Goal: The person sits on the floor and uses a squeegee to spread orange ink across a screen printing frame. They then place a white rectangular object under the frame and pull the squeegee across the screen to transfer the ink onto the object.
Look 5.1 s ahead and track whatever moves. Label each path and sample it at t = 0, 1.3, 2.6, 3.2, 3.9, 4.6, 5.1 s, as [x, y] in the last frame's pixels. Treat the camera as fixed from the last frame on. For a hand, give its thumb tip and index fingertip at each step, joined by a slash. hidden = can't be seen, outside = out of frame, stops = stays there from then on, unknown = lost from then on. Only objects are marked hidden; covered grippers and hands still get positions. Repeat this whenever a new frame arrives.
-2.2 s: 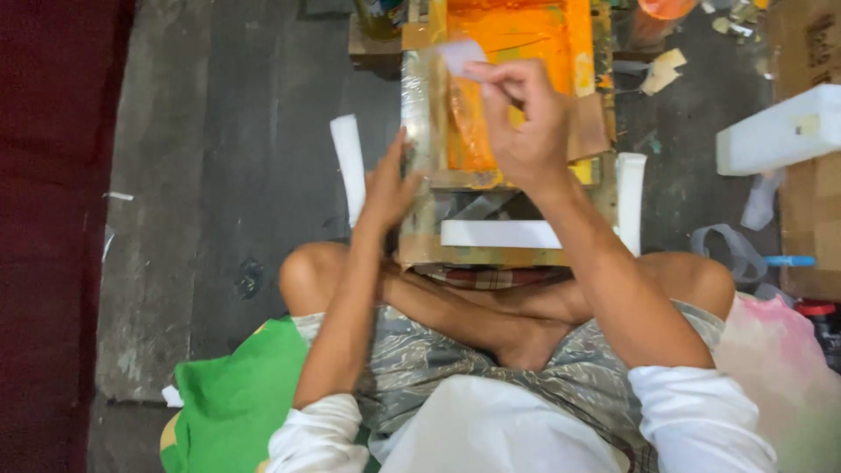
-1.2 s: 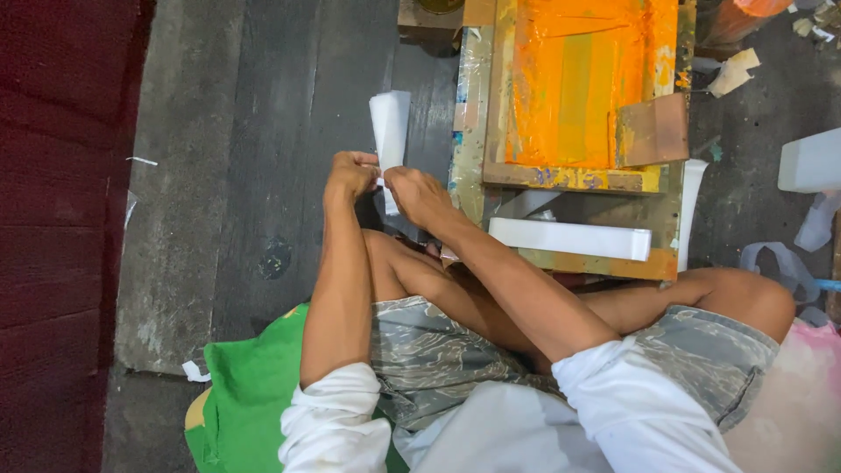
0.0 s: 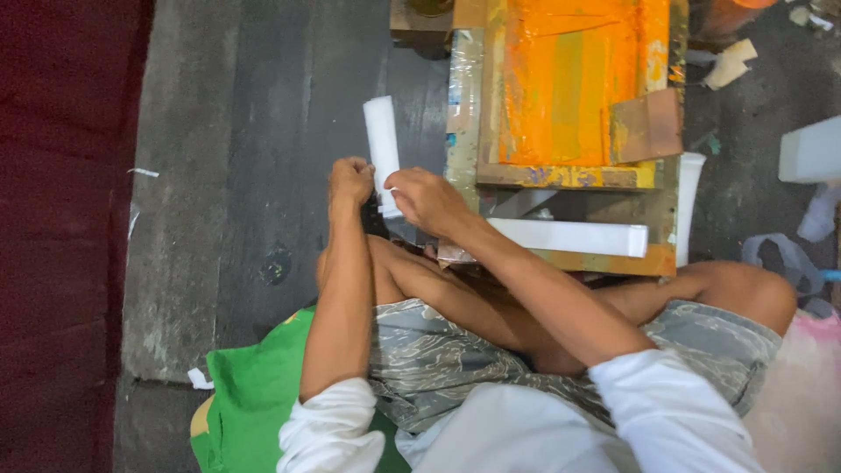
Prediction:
translucent white strip: [568, 235] [568, 235] [581, 229] [631, 210] [662, 202] [577, 179] [567, 186]
left hand: [370, 168]/[368, 168] [506, 162]/[491, 146] [581, 220]/[571, 207] [618, 217]/[618, 215] [630, 213]/[623, 212] [525, 182]/[525, 182] [573, 172]/[581, 167]
right hand: [395, 193]/[388, 188] [661, 197]/[666, 184] [609, 224]/[608, 222] [669, 206]/[671, 183] [752, 194]/[736, 191] [645, 163]/[632, 169] [626, 180]/[612, 174]

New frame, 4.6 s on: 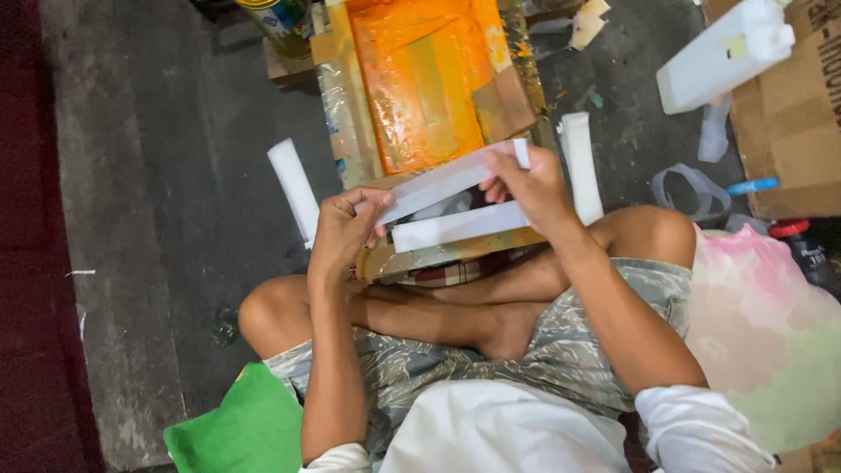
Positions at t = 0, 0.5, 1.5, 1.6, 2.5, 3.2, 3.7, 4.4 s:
orange-inked screen printing frame: [427, 79] [427, 79] [427, 79] [427, 79] [427, 79] [427, 79] [427, 79] [419, 17]
translucent white strip: [443, 181] [434, 190] [452, 177] [458, 164] [495, 186] [491, 176] [476, 201] [441, 139]
left hand: [390, 198]/[393, 197] [423, 180]/[438, 170] [461, 195]/[440, 164] [456, 191]/[439, 179] [437, 182]/[449, 154] [388, 188]/[379, 170] [391, 194]/[363, 167] [344, 106]/[308, 83]
right hand: [487, 153]/[483, 160] [474, 173]/[467, 169] [476, 185]/[482, 153] [495, 174]/[502, 142] [448, 192]/[444, 210] [539, 153]/[541, 141] [508, 210]/[496, 207] [451, 205]/[449, 187]

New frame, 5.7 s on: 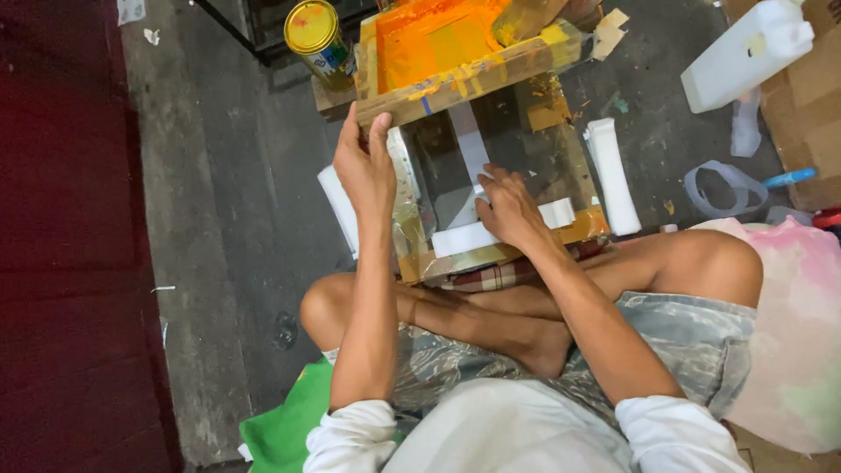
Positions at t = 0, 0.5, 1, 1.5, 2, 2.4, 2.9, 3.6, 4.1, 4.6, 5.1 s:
wooden squeegee: [528, 16] [528, 16] [528, 16] [528, 16] [528, 16] [528, 16] [528, 16] [528, 16] [528, 16] [528, 16] [496, 100]
orange-inked screen printing frame: [453, 46] [455, 43] [454, 56] [453, 40] [455, 42] [457, 41] [456, 41] [462, 92] stops
translucent white strip: [470, 145] [476, 146] [471, 147] [469, 135] [472, 137] [471, 137] [471, 137] [484, 185] [484, 185] [484, 185] hidden
left hand: [387, 119]/[357, 108] [386, 122]/[359, 109] [384, 125]/[357, 108] [379, 107]/[351, 91] [383, 110]/[352, 95] [385, 111]/[357, 94] [384, 111]/[356, 95] [427, 196]/[402, 177] [429, 201]/[403, 181] [436, 202]/[405, 184] [440, 141]/[410, 120]
right hand: [479, 198]/[478, 177] [489, 214]/[481, 187] [477, 209]/[475, 185] [484, 206]/[479, 181] [482, 204]/[480, 182] [480, 203]/[480, 181] [479, 203]/[480, 178] [495, 216]/[484, 203] [488, 218]/[480, 200] [508, 192]/[490, 183] [503, 119]/[509, 101]

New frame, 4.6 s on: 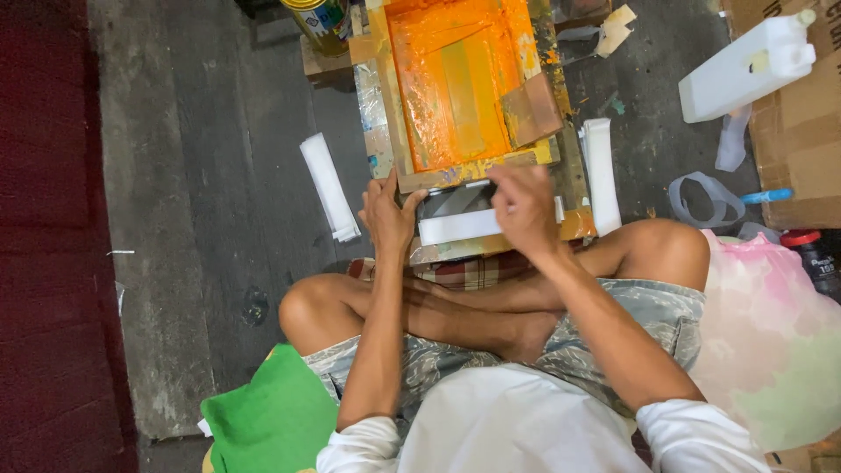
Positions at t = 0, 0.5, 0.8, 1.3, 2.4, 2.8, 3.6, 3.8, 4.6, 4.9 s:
wooden squeegee: [531, 110] [503, 96] [465, 53] [460, 85] [471, 152] [471, 147] [460, 75] [463, 102] [472, 141] [466, 112]
left hand: [425, 191]/[394, 169] [436, 128]/[406, 101] [433, 103]/[409, 76] [444, 110]/[417, 71] [442, 168]/[446, 155] [443, 165]/[443, 155] [430, 92]/[432, 77] [432, 118]/[435, 103] [449, 161]/[442, 152] [446, 135]/[437, 127]
right hand: [501, 190]/[484, 178] [503, 112]/[511, 93] [469, 67]/[467, 50] [469, 97]/[462, 80] [479, 159]/[485, 136] [486, 157]/[487, 135] [481, 78]/[478, 63] [485, 101]/[481, 91] [490, 150]/[489, 124] [485, 125]/[489, 101]

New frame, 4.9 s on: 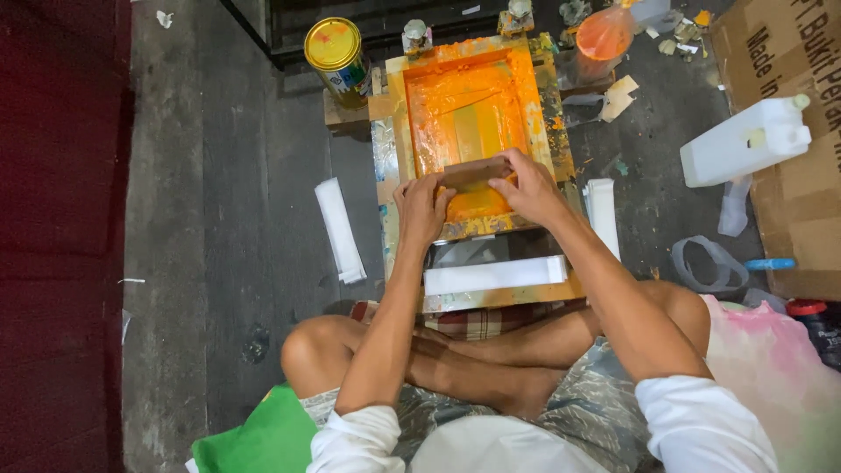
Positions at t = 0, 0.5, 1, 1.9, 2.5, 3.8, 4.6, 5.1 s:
wooden squeegee: [473, 172] [469, 132] [476, 195] [470, 155] [470, 143] [473, 157] [475, 177] [477, 198]
left hand: [453, 190]/[445, 181] [440, 142]/[444, 128] [446, 204]/[452, 188] [450, 175]/[442, 161] [440, 151]/[445, 136] [451, 177]/[442, 160] [448, 187]/[448, 175] [456, 215]/[449, 195]
right hand: [491, 184]/[495, 162] [490, 132]/[487, 121] [501, 191]/[494, 184] [490, 161]/[491, 138] [494, 144]/[491, 129] [494, 169]/[498, 147] [498, 175]/[494, 165] [499, 206]/[495, 173]

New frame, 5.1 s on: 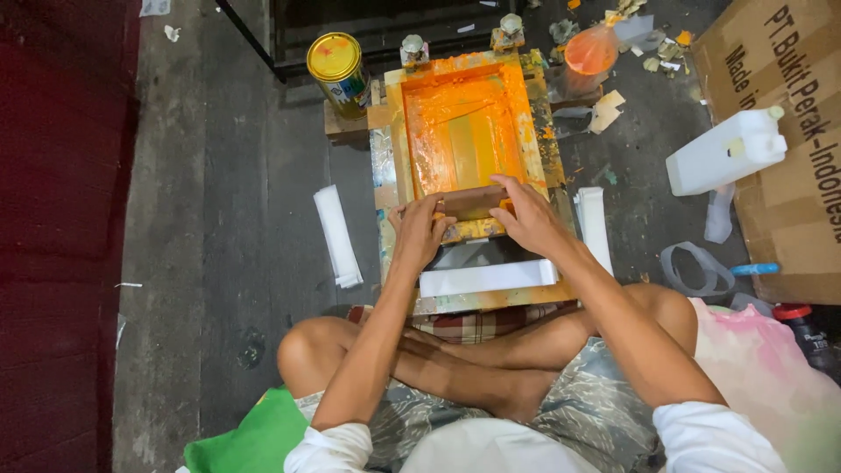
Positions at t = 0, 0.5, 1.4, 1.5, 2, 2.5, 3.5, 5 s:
wooden squeegee: [472, 202] [468, 159] [471, 203] [473, 209] [477, 201] [475, 203] [475, 202] [461, 138]
left hand: [451, 220]/[445, 200] [448, 182]/[437, 164] [441, 210]/[444, 197] [443, 219]/[446, 204] [452, 218]/[445, 207] [452, 220]/[445, 208] [452, 218]/[445, 208] [436, 146]/[439, 132]
right hand: [493, 210]/[489, 177] [484, 169]/[485, 140] [498, 201]/[489, 184] [501, 209]/[492, 191] [488, 209]/[493, 187] [488, 210]/[493, 190] [488, 212]/[493, 190] [479, 140]/[484, 123]

